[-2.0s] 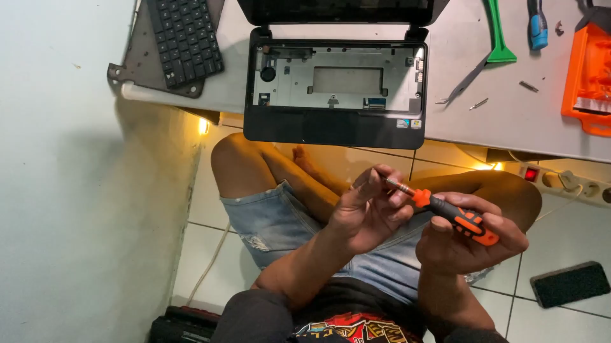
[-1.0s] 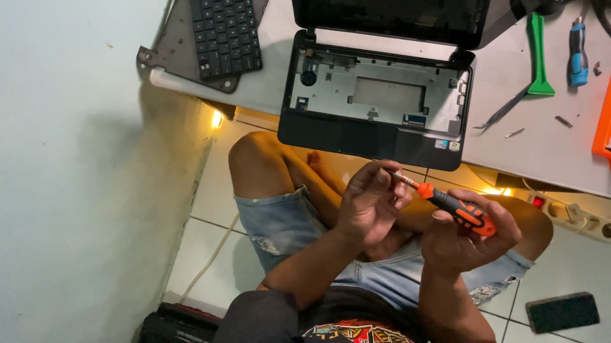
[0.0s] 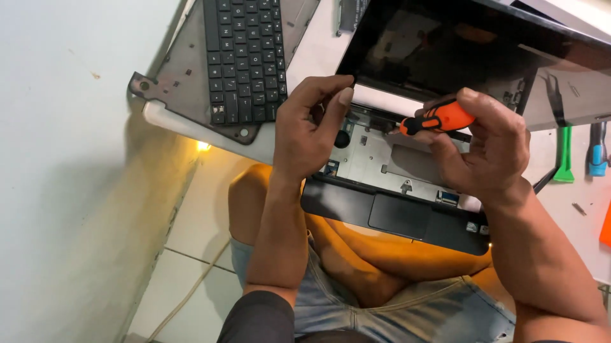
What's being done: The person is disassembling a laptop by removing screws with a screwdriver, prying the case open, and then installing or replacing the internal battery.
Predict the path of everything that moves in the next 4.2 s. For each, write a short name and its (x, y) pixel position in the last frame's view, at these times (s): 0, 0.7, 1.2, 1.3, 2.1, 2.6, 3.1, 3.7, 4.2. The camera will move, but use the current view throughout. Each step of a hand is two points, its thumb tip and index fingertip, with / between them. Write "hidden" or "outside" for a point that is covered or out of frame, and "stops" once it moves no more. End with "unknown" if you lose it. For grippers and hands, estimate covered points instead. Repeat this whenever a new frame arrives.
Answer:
orange and black screwdriver: (434, 118) (427, 119) (427, 120) (429, 118) (431, 126) (430, 126) (428, 124) (431, 125) (429, 132)
right hand: (424, 135)/(472, 101) (417, 133)/(458, 101) (417, 137)/(454, 97) (426, 132)/(449, 89) (430, 140)/(452, 83) (426, 144)/(450, 82) (420, 141)/(448, 80) (420, 141)/(449, 85) (423, 147)/(445, 90)

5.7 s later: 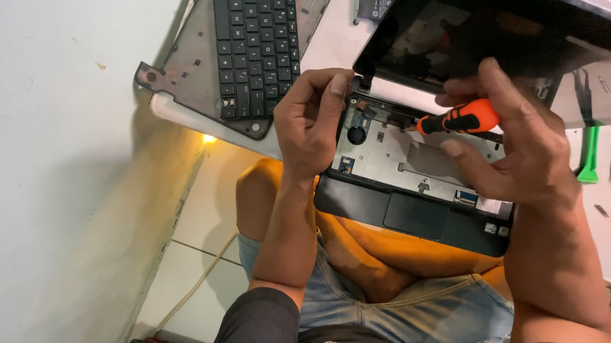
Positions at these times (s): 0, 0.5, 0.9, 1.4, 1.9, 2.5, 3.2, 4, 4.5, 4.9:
orange and black screwdriver: (455, 119) (454, 123) (452, 123) (453, 124) (456, 122) (458, 116) (450, 121) (457, 120) (456, 124) outside
left hand: (340, 83)/(350, 78) (340, 83)/(350, 78) (340, 83)/(351, 77) (340, 83)/(350, 79) (341, 83)/(351, 78) (369, 146)/(384, 141) (367, 143)/(385, 137) (368, 142)/(386, 139) (372, 141)/(388, 140) (370, 150)/(380, 133)
right hand: (445, 139)/(489, 63) (440, 146)/(480, 73) (431, 142)/(477, 80) (445, 135)/(477, 75) (442, 137)/(485, 66) (449, 126)/(484, 69) (428, 142)/(468, 86) (429, 139)/(475, 78) (446, 132)/(469, 90) outside

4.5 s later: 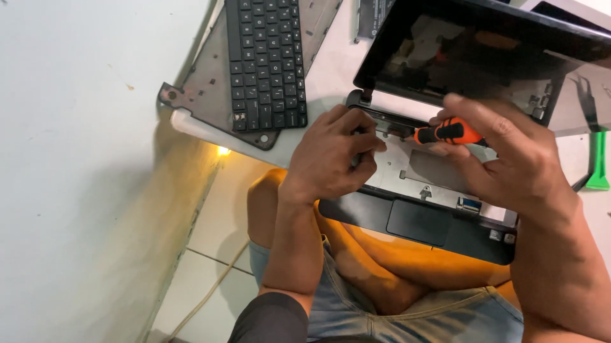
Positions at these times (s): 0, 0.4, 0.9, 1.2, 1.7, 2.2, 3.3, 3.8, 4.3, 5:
orange and black screwdriver: (445, 133) outside (608, 271) (595, 257) outside stops
black laptop with blue lid: (441, 128) (441, 128) (441, 128) (441, 128) (441, 128) (441, 128) (441, 128) (441, 144) (433, 200) (467, 241)
left hand: (368, 151)/(384, 150) (365, 159)/(374, 143) outside outside outside/(360, 293) (324, 77)/(229, 37) (293, 82)/(220, 43) (448, 86)/outside (378, 236)/(424, 221) (353, 220)/(386, 211)
right hand: (437, 141)/(454, 102) outside (590, 264)/outside (580, 253)/(608, 263) outside (462, 278)/(475, 276) (456, 261)/(469, 254) (462, 270)/(506, 254) (467, 263)/(491, 256) outside

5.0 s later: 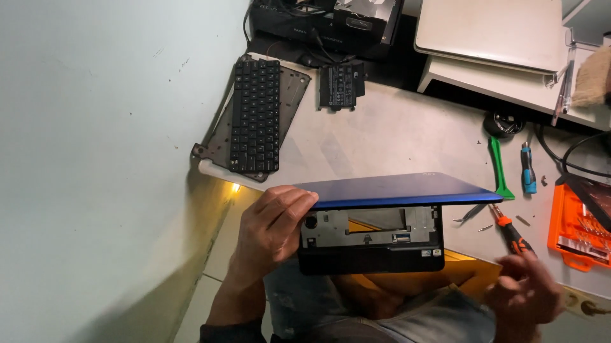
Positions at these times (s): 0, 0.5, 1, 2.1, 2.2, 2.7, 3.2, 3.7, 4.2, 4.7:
black laptop with blue lid: (374, 217) (365, 198) (362, 187) (361, 184) (361, 184) (362, 190) (368, 184) (369, 181) (367, 193) (358, 213)
black metal drive caddy: (340, 87) (340, 87) (352, 113) (361, 117) (361, 118) (365, 110) stops
left hand: (301, 204)/(313, 195) (297, 200)/(313, 188) (300, 197)/(315, 188) (305, 196)/(315, 187) (304, 196)/(316, 188) (304, 197)/(318, 188) (305, 197)/(318, 186) (309, 194)/(319, 185) (314, 198)/(323, 187) (312, 202)/(325, 187)
right hand: (517, 281)/(528, 256) (379, 102)/(364, 85) (373, 122)/(372, 118) (385, 141)/(377, 135) (386, 140)/(379, 137) (390, 134)/(390, 128) (387, 140)/(392, 128) (383, 136)/(384, 131) (398, 130)/(401, 125) (519, 229)/(492, 166)

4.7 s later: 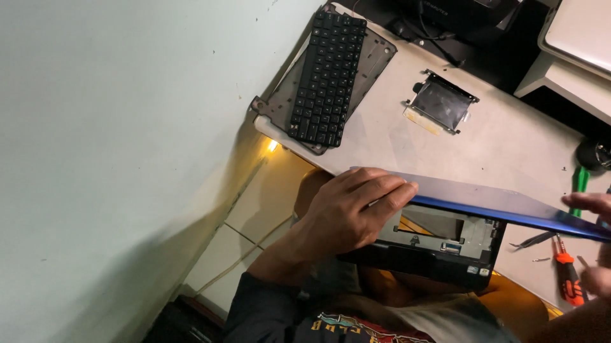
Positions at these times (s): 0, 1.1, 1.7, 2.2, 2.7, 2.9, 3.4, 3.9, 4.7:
black laptop with blue lid: (447, 224) (426, 208) (424, 205) (428, 192) (438, 178) (441, 181) (440, 182) (447, 206) (471, 236)
left hand: (392, 196)/(414, 185) (341, 124)/(327, 101) (344, 158)/(354, 166) (346, 130)/(354, 144) (378, 108)/(378, 109) (395, 154)/(383, 123) (369, 237)/(368, 189) (345, 235)/(363, 219) (375, 241)/(375, 218)
right hand: (581, 270)/(576, 198) (545, 177)/(570, 172) (478, 268)/(513, 255) (448, 277)/(475, 266) (447, 271)/(469, 263) (448, 275)/(469, 263) (466, 273)/(467, 264) (478, 314)/(468, 302) (524, 321)/(537, 298)

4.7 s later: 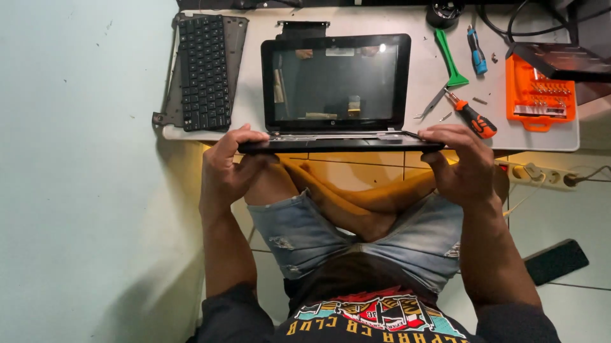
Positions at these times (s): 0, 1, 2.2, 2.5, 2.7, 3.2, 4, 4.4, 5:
black laptop with blue lid: (338, 110) (337, 108) (338, 104) (352, 95) (351, 79) (341, 67) (346, 65) stops
left hand: (273, 157)/(264, 139) (261, 118)/(262, 110) (257, 129)/(269, 116) (261, 119)/(267, 123) (259, 99)/(263, 119) (248, 88)/(257, 113) (255, 85)/(258, 114) (256, 88)/(262, 113) (256, 90)/(263, 115)
right hand: (418, 155)/(422, 132) (416, 122)/(426, 99) (402, 133)/(410, 110) (419, 118)/(432, 95) (425, 101)/(439, 72) (426, 79)/(444, 50) (430, 74)/(446, 43) (430, 76)/(443, 46) (429, 80)/(442, 49)

